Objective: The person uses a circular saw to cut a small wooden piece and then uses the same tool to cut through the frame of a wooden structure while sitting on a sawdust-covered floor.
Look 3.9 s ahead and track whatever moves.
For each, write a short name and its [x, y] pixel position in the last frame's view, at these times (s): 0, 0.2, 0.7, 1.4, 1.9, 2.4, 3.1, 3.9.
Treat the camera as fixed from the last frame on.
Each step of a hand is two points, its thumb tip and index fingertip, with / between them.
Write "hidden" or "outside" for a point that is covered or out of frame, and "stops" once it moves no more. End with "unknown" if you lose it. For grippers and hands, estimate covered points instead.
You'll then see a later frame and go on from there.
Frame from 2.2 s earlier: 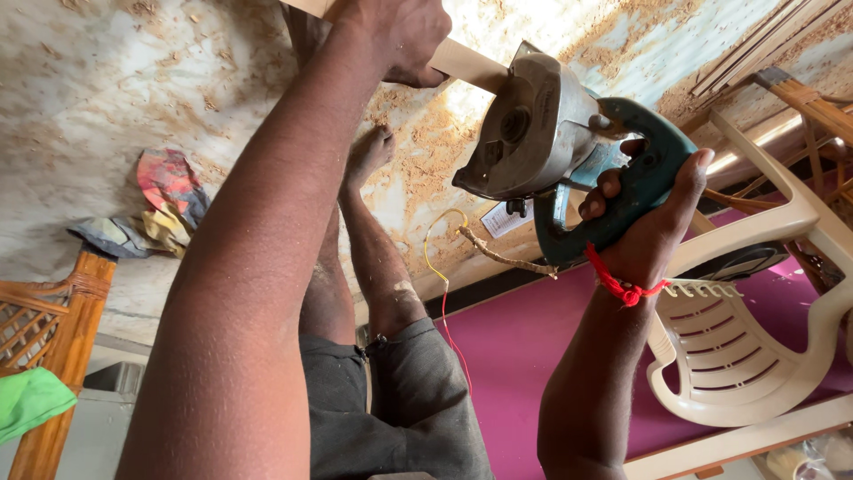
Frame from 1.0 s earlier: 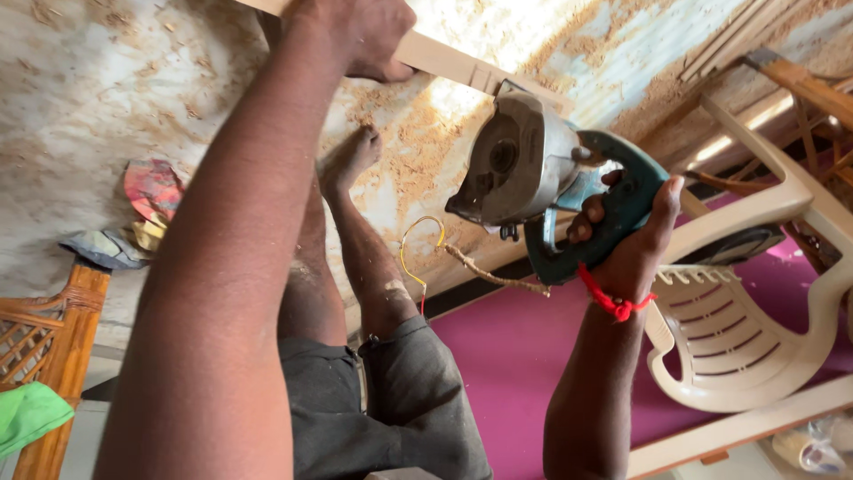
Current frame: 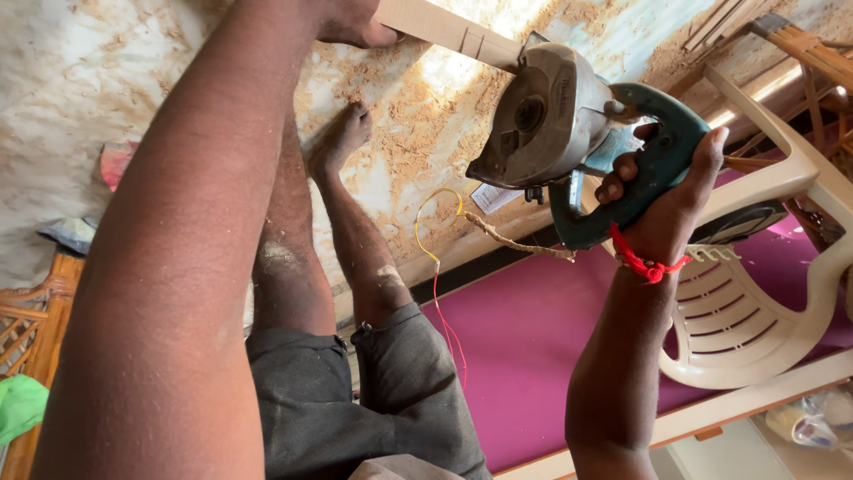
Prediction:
teal and silver circular saw: [580, 136] [580, 134] [586, 127] [568, 150] [572, 129] [574, 125] [566, 132] [540, 239]
light wooden door frame: [405, 18] [403, 17] [408, 29] [410, 33] [413, 35] [413, 35] [421, 40] outside
right hand: [734, 137]/[642, 136] [735, 134]/[645, 133] [739, 121]/[649, 124] [717, 144]/[631, 149] [727, 122]/[637, 123] [728, 122]/[638, 125] [716, 129]/[631, 132] [599, 280]/[571, 251]

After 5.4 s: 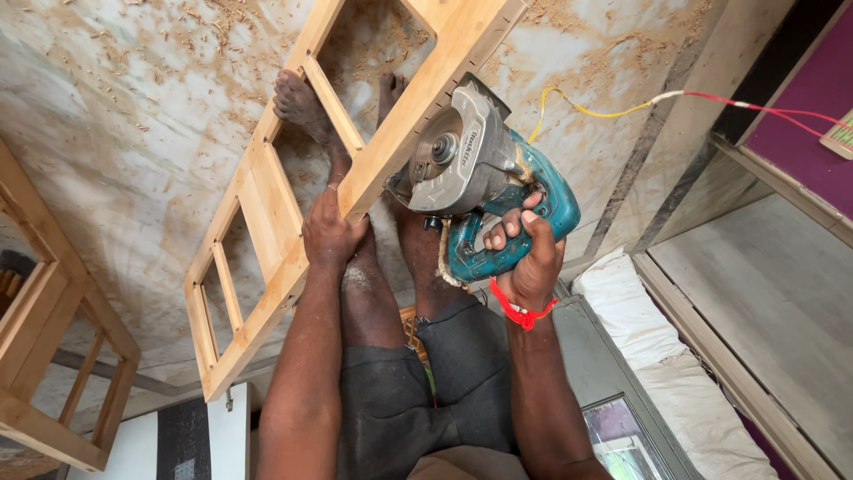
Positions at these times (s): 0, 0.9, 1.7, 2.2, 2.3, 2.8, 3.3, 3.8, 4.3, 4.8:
teal and silver circular saw: [486, 176] [492, 172] [490, 163] [490, 161] [490, 165] [493, 157] [501, 153] [509, 148] [517, 151] [495, 171]
right hand: [530, 213]/[530, 197] [536, 215]/[535, 192] [531, 210]/[534, 192] [535, 209]/[538, 195] [537, 208]/[539, 195] [541, 205]/[543, 191] [550, 201]/[550, 186] [558, 196]/[559, 179] [569, 191]/[565, 165] [544, 211]/[543, 188]

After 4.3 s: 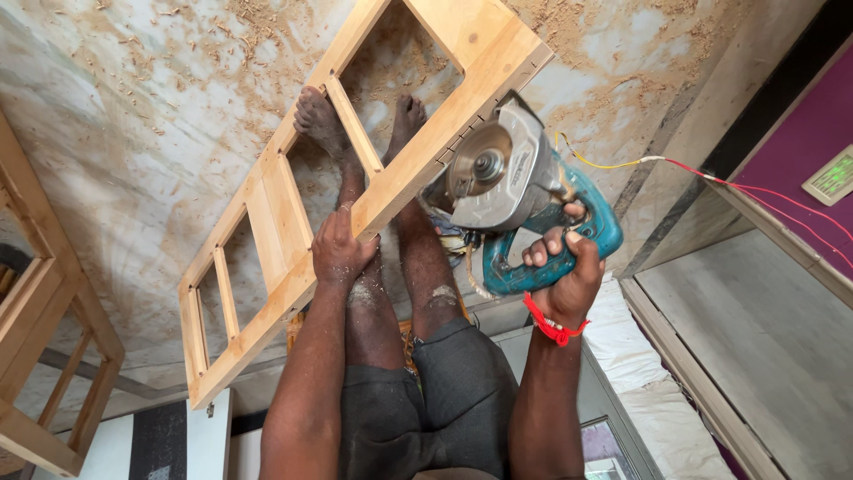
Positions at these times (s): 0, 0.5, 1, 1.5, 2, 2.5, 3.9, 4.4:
teal and silver circular saw: [525, 192] [503, 210] [502, 207] [521, 190] [565, 262] [577, 266] [307, 266] [297, 264]
light wooden door frame: [295, 208] [296, 211] [295, 210] [291, 210] [268, 216] [303, 116] hidden [307, 131]
left hand: [373, 237]/[348, 202] [374, 233]/[348, 201] [375, 238]/[346, 204] [369, 238]/[343, 205] [336, 214]/[316, 177] [383, 152]/[328, 95] unknown
right hand: [573, 236]/[572, 209] [548, 252]/[549, 229] [547, 258]/[549, 244] [569, 245]/[571, 224] [618, 309]/[611, 275] [649, 326]/[639, 286] [247, 344]/[304, 276] [228, 346]/[292, 273]

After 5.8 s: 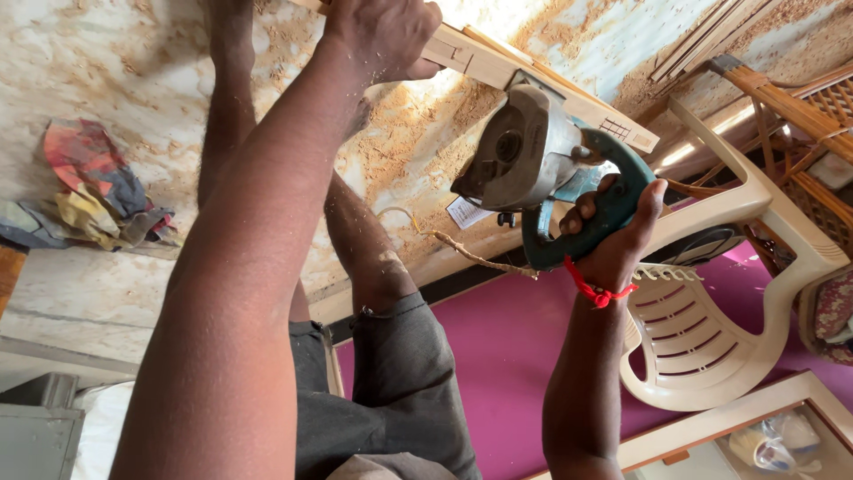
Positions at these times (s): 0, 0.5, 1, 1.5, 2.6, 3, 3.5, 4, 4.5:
teal and silver circular saw: [549, 167] [557, 151] [561, 145] [559, 142] [543, 147] [534, 159] [535, 158] [544, 146] [533, 177]
light wooden door frame: [453, 51] [449, 51] [446, 50] [442, 50] [442, 57] [441, 53] [448, 54] [448, 60] [341, 5]
right hand: [670, 187]/[604, 184] [676, 172]/[607, 159] [685, 167]/[616, 156] [682, 165]/[615, 159] [667, 168]/[599, 159] [651, 183]/[586, 177] [648, 182]/[583, 178] [658, 169]/[588, 155] [628, 210]/[572, 183]

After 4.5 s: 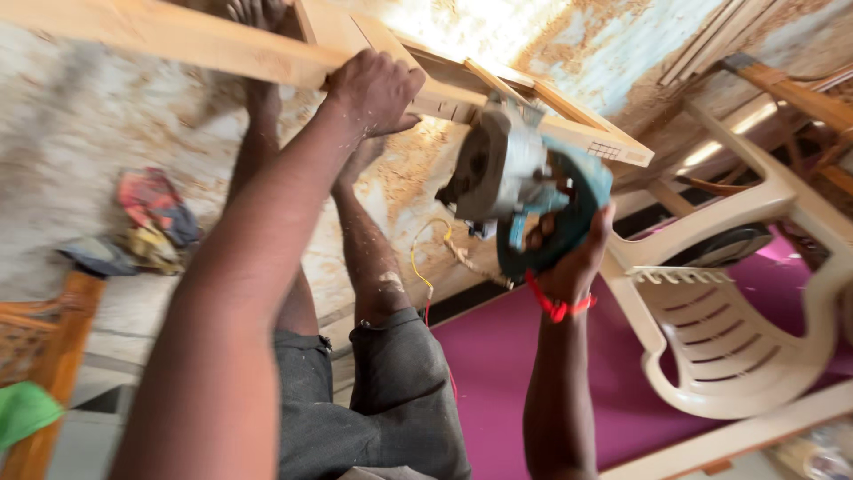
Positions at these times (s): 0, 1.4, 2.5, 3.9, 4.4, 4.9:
teal and silver circular saw: [522, 184] [475, 227] [467, 225] [476, 226] [481, 227] [475, 231]
light wooden door frame: [340, 47] [392, 95] stops
left hand: [414, 123]/[394, 86] [321, 159]/[348, 100] [318, 165]/[345, 104] [320, 166]/[349, 105] stops
right hand: [619, 209]/[564, 187] [479, 271]/[478, 261] [470, 271]/[471, 264] [480, 272]/[482, 266] [485, 271]/[487, 262] [483, 274]/[480, 258]

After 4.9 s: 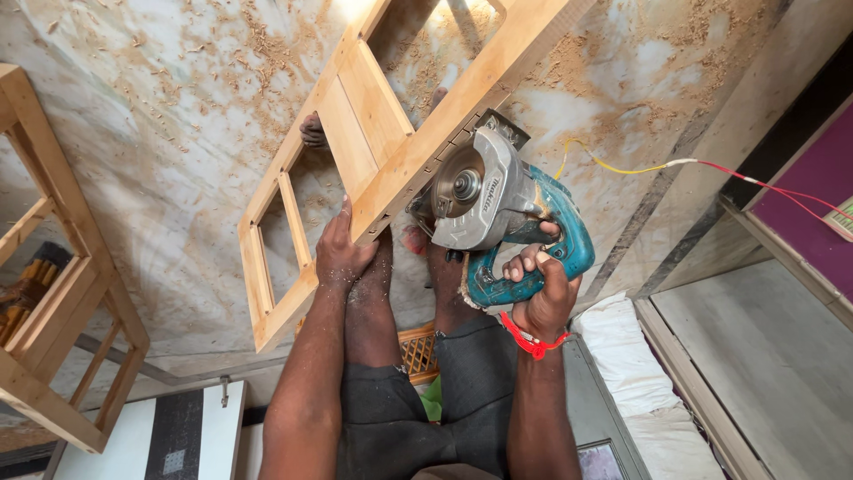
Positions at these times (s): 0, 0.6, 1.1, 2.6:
teal and silver circular saw: [504, 208] [504, 202] [515, 193] [472, 264]
light wooden door frame: [371, 123] [368, 119] [369, 125] [321, 92]
left hand: [374, 240]/[345, 193] [374, 240]/[343, 195] [374, 246]/[343, 196] [314, 210]/[277, 168]
right hand: [543, 255]/[545, 224] [542, 256]/[548, 242] [555, 249]/[562, 234] [537, 317]/[529, 272]

